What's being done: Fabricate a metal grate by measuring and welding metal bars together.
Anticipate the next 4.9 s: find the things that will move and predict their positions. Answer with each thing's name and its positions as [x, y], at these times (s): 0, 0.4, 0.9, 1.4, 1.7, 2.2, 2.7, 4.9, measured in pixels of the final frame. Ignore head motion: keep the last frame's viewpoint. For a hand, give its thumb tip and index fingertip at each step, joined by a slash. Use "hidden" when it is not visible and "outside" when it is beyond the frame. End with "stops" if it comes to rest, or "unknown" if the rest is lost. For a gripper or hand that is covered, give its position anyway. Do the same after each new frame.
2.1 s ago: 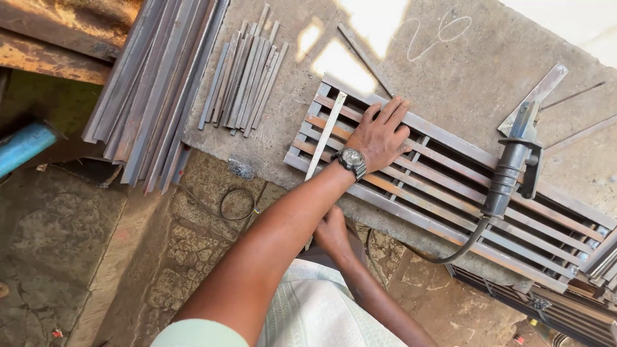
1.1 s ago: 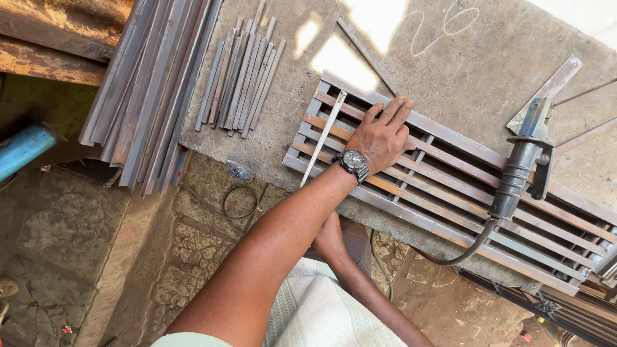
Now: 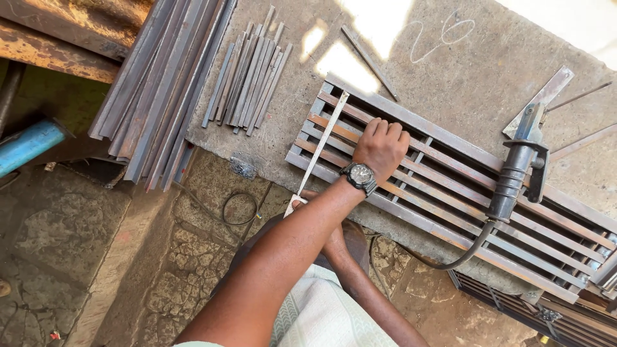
tape measure: [316, 156] [321, 144] [319, 149] [320, 150] [319, 151] [318, 153] [316, 153] hidden
left hand: [399, 134]/[395, 139] [388, 152]/[393, 139] [387, 151]/[386, 145] [387, 149]/[388, 140] [387, 149]/[388, 140] [386, 148]/[387, 139] [385, 148]/[388, 138] [380, 133]/[383, 124]
right hand: [295, 205]/[302, 195] [302, 211]/[309, 201] [303, 225]/[304, 220] [300, 224]/[301, 222] [296, 224]/[300, 219] [295, 224]/[300, 219] [293, 226]/[298, 219] [409, 86]/[397, 96]

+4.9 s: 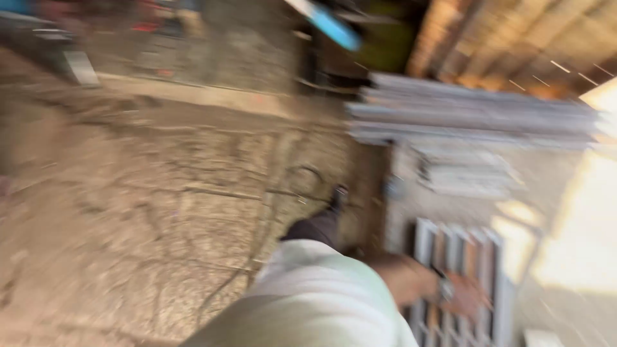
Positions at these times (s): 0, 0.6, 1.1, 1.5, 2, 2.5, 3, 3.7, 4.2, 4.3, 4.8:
welding electrode holder: hidden [547, 331] [538, 323] [540, 323] [535, 324] [534, 326] [540, 328] [522, 319] stops
left hand: [464, 317]/[472, 318] [469, 320]/[475, 315] [466, 321]/[469, 320] [465, 321]/[465, 320] [467, 323]/[465, 319] [469, 325]/[471, 321] [467, 324]/[470, 324] [470, 326]/[482, 329] stops
right hand: [551, 342]/[525, 330] [504, 337]/[530, 333] [495, 325]/[528, 322] [496, 325]/[528, 321] [496, 328]/[527, 326] [496, 327]/[523, 324] [504, 329]/[524, 322] [487, 324]/[513, 318] [486, 323]/[511, 317] stops

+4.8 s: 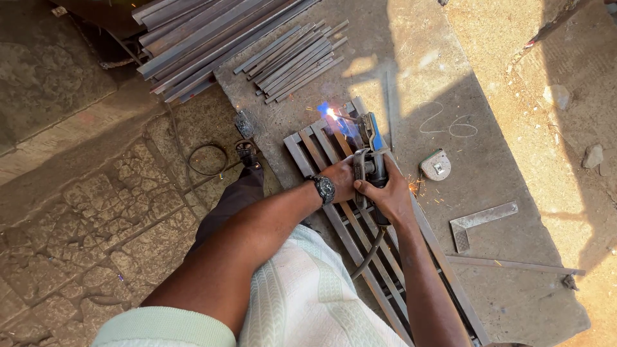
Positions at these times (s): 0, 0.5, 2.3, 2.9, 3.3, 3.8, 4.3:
tape measure: [436, 166] [436, 166] hidden [349, 146] [359, 143] stops
welding electrode holder: [374, 158] [421, 164] hidden [518, 196] stops
left hand: [364, 184]/[375, 176] [362, 184]/[366, 176] [335, 149]/[339, 147] [387, 175]/[399, 170] [399, 170]/[403, 164] [396, 172]/[396, 165] [395, 171]/[395, 166]
right hand: [355, 185]/[378, 156] [401, 177]/[415, 168] unknown

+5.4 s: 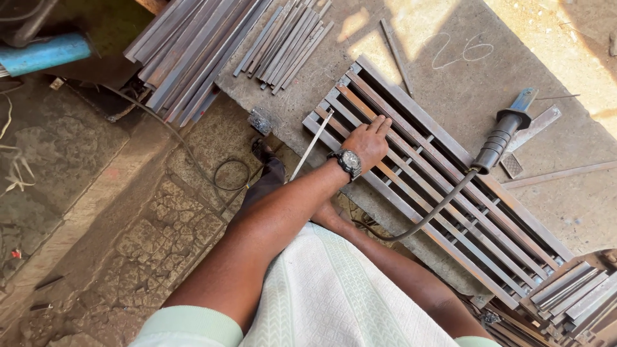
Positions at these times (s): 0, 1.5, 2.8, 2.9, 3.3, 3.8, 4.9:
tape measure: [311, 146] [307, 147] [275, 170] [307, 160] [458, 108] [465, 83] [465, 83]
welding electrode holder: [506, 130] [506, 130] [506, 130] [506, 130] [506, 130] [502, 124] [415, 133]
left hand: [374, 146]/[370, 145] [370, 145]/[382, 130] [367, 146]/[381, 131] [367, 147]/[381, 132] [367, 147]/[381, 130] [362, 144]/[378, 127] [359, 148]/[378, 129]
right hand: [291, 207]/[295, 192] [285, 208]/[290, 194] [286, 213]/[286, 196] [297, 212]/[297, 196] [466, 96]/[465, 97] [481, 126]/[517, 121] [417, 137]/[408, 121]

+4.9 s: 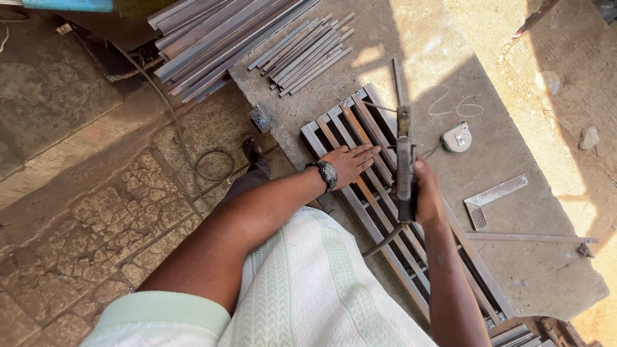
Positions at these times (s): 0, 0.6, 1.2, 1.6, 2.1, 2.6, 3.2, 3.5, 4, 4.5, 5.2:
welding electrode holder: [406, 164] [385, 141] [393, 138] [391, 138] [389, 138] [377, 140] [375, 141] [376, 142] [373, 142] [393, 144] outside
left hand: [352, 171]/[373, 157] [355, 174]/[362, 165] [358, 178]/[354, 170] [361, 175]/[364, 165] [356, 174]/[359, 164] [358, 170]/[365, 163] [357, 175]/[364, 166] [358, 172]/[367, 164] [356, 173]/[363, 168] [356, 177]/[367, 163] [364, 187]/[382, 167]
right hand: [408, 172]/[402, 156] [361, 175]/[391, 140] [362, 174]/[390, 136] [362, 173]/[392, 136] [362, 175]/[391, 137] [356, 177]/[383, 139] [352, 179]/[382, 139] [351, 180]/[380, 138] [351, 179]/[380, 143] [363, 177]/[391, 143] [422, 340]/[431, 332]

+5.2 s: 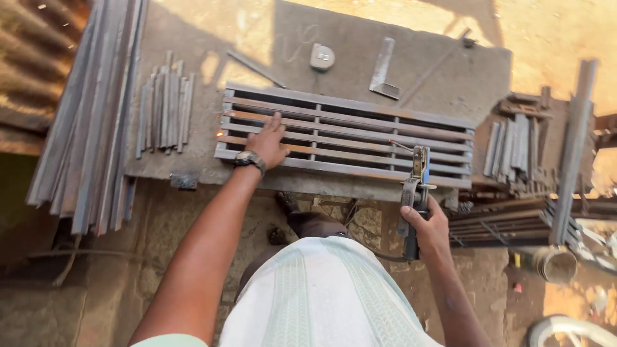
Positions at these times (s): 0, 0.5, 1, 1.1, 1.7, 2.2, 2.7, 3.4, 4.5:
welding electrode holder: [415, 198] [480, 178] [446, 150] [444, 149] [441, 145] [439, 144] [440, 144] [441, 145] [441, 155]
left hand: [286, 151]/[283, 126] [347, 137]/[349, 112] [377, 134]/[373, 106] [380, 135]/[374, 106] [384, 139]/[375, 106] [382, 140]/[375, 105] [382, 140]/[372, 105] [387, 141]/[377, 105] [387, 142]/[377, 107]
right hand: [405, 207]/[411, 196] [456, 208]/[475, 190] [433, 168]/[448, 151] [431, 167]/[445, 150] [427, 163]/[443, 145] [426, 163]/[445, 144] [427, 161]/[444, 143] [426, 162]/[442, 146] [426, 173]/[442, 156]

